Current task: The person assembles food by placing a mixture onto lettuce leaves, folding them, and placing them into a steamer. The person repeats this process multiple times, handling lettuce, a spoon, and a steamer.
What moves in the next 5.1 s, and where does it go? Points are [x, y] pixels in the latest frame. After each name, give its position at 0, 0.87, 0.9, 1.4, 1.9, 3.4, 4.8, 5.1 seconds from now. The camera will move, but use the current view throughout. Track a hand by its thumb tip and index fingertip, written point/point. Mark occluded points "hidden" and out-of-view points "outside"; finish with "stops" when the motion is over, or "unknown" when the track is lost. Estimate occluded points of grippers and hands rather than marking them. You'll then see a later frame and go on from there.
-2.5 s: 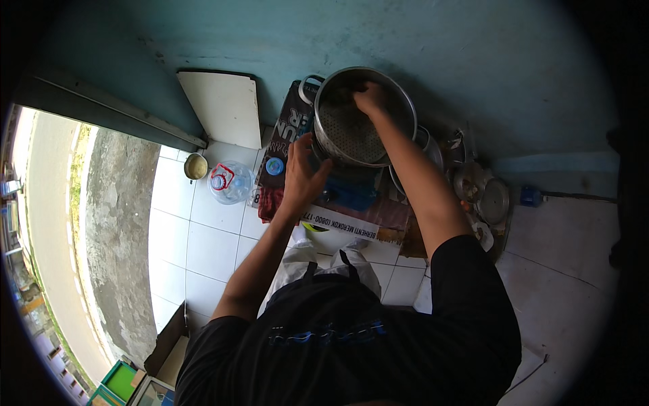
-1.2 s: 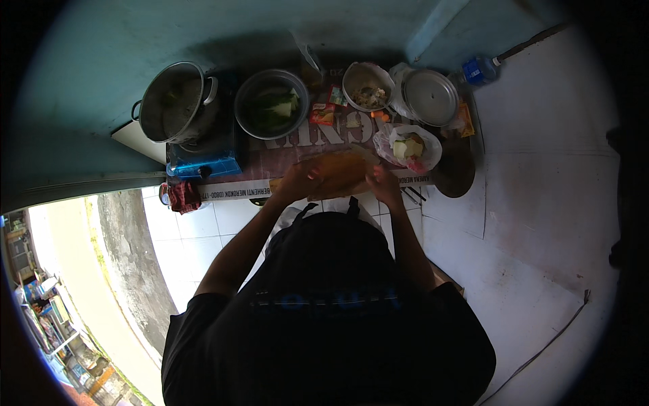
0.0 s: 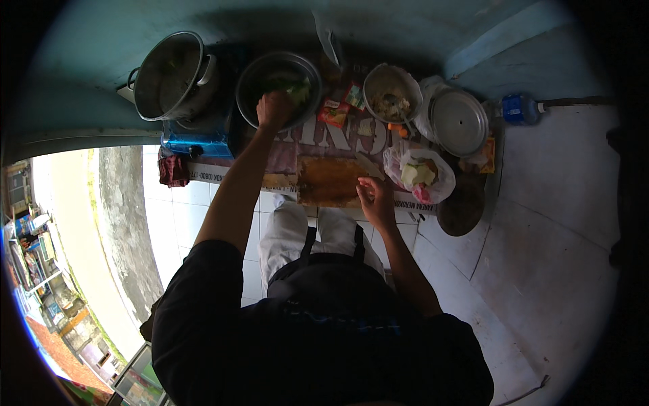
green lettuce leaf with white stem: [292, 92] [276, 113] [275, 112] [277, 108] [278, 108] [317, 157] [340, 176] [334, 174]
left hand: [289, 98]/[283, 96] [273, 127]/[273, 123] [272, 128]/[272, 123] [271, 124]/[269, 122] [273, 129]/[272, 124] [294, 165]/[297, 156] [329, 166]/[330, 153] [326, 182]/[320, 182]
right hand: [358, 186]/[361, 179] [340, 188]/[341, 179] [340, 187]/[341, 179] [345, 183]/[347, 174] [345, 184]/[346, 176] [359, 184]/[358, 178] [350, 203]/[357, 202] [347, 182]/[356, 175]

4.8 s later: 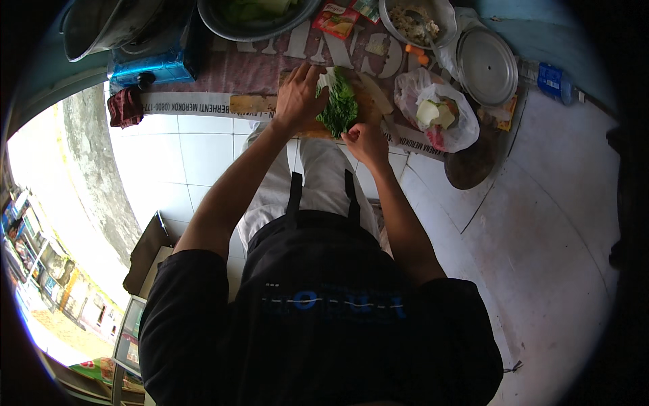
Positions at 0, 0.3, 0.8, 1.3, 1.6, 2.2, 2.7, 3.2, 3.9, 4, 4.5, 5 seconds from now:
metal spoon: [426, 27] [426, 27] [426, 27] [425, 37] [419, 29] [398, 35] [411, 41] [410, 33] [414, 45] [399, 61] [339, 124] [341, 125]
portion of beige filling: hidden hidden hidden hidden hidden hidden hidden [402, 19] [403, 25] [387, 42] [322, 119] [323, 117]
left hand: [323, 87]/[326, 70] [316, 107]/[309, 105] [312, 112]/[304, 92] [344, 81]/[336, 54] [376, 36]/[373, 12] [381, 39]/[378, 11] [368, 52]/[369, 19] [388, 62]/[400, 34] [354, 50]/[353, 42] [318, 67]/[318, 58] [311, 130]/[307, 113] [336, 125]/[317, 107]
right hand: [344, 134]/[353, 133] [343, 108]/[355, 101] [338, 122]/[344, 124] [430, 54]/[453, 48] [424, 51]/[429, 38] [416, 53]/[416, 52] [428, 48]/[421, 48] [429, 45]/[425, 41] [431, 57]/[425, 54] [424, 79]/[418, 73] [355, 138]/[351, 128] [355, 144]/[351, 131]

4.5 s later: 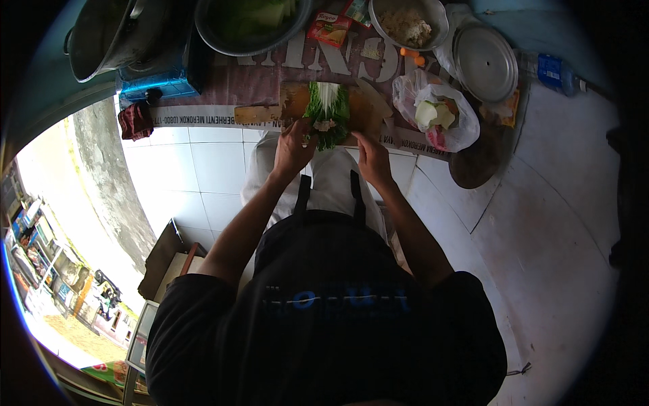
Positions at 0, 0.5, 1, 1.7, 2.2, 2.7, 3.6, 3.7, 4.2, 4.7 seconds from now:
metal spoon: [342, 129] [345, 130] [348, 129] [349, 129] [350, 129] [345, 135] [346, 121] [351, 120] [407, 37] [384, 40]
left hand: [314, 136]/[310, 120] [337, 130]/[318, 114] [332, 129]/[318, 114] [320, 139]/[314, 127] [322, 126]/[317, 121] [321, 142]/[327, 128] [322, 143]/[323, 125] [321, 142]/[322, 124] [371, 78]/[365, 55] [378, 62]/[370, 29]
right hand: [358, 142]/[354, 132] [358, 148]/[353, 135] [361, 149]/[357, 135] [366, 156]/[363, 141] [361, 150]/[358, 137] [362, 155]/[358, 144] [366, 147]/[363, 133] [370, 147]/[368, 134] [418, 48]/[416, 46] [405, 52]/[399, 44]

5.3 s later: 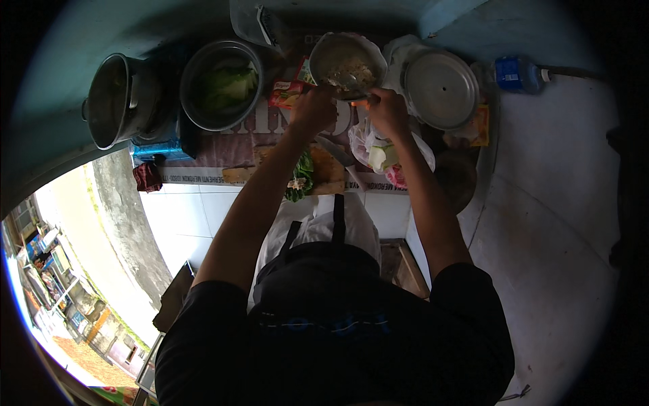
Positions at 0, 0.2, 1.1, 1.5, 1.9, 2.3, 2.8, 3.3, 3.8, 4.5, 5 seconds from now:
metal spoon: [353, 97] [357, 81] [352, 81] [341, 93] [346, 89] [318, 151] [312, 175] [315, 175] [314, 175] [318, 178] [320, 174]
left hand: [329, 107]/[334, 88] [320, 106]/[321, 93] [319, 111]/[315, 81] [326, 114]/[319, 82] [303, 124]/[299, 96] [273, 163]/[268, 143] [301, 179]/[294, 165] [290, 173]/[291, 169] [300, 178]/[290, 160] [299, 179]/[296, 164] [295, 178]/[296, 167]
right hand: [370, 96]/[367, 92] [368, 96]/[366, 92] [352, 88]/[352, 86] [354, 102]/[351, 99] [364, 96]/[357, 94] [336, 156]/[330, 151] [324, 178]/[320, 173] [331, 180]/[328, 176] [326, 182]/[323, 176] [329, 187]/[326, 180] [333, 182]/[329, 175]

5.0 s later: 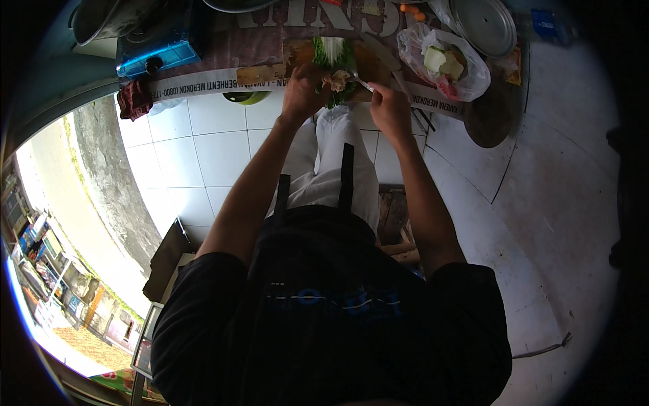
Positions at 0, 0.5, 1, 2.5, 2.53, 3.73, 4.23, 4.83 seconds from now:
metal spoon: [359, 81] [357, 81] [353, 85] [355, 88] [355, 87] [356, 86] [381, 61] outside
right hand: [375, 90]/[369, 83] [373, 91]/[368, 85] [366, 92]/[361, 86] [371, 97]/[367, 92] [371, 97]/[367, 91] [373, 94]/[368, 91] [398, 77]/[392, 70] [410, 10]/outside

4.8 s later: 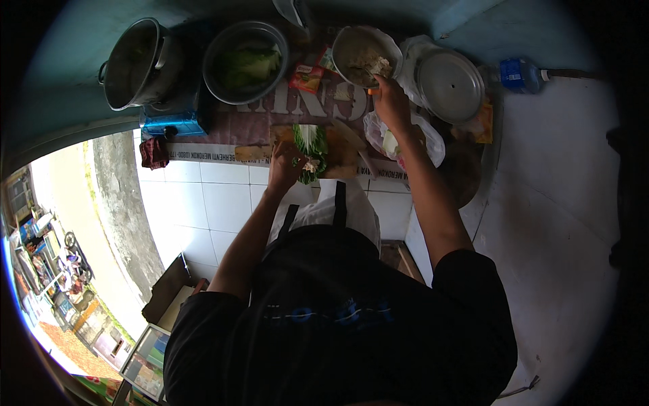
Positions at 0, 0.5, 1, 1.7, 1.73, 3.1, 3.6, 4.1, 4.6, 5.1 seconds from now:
left hand: [305, 159]/[302, 157] [295, 162]/[296, 152] [293, 161]/[298, 149] [293, 163]/[297, 150] [292, 163]/[297, 151] [290, 172]/[298, 153] [290, 164]/[288, 159] [295, 160]/[295, 161] [300, 167]/[308, 157] [305, 164]/[310, 156]
right hand: [377, 90]/[376, 74] [334, 165]/[333, 155] [324, 154]/[326, 150] [321, 159]/[320, 156] [321, 159]/[320, 156] [331, 170]/[328, 156] [328, 172]/[331, 156] [329, 167]/[330, 156] [315, 168]/[317, 158] [321, 166]/[320, 160]

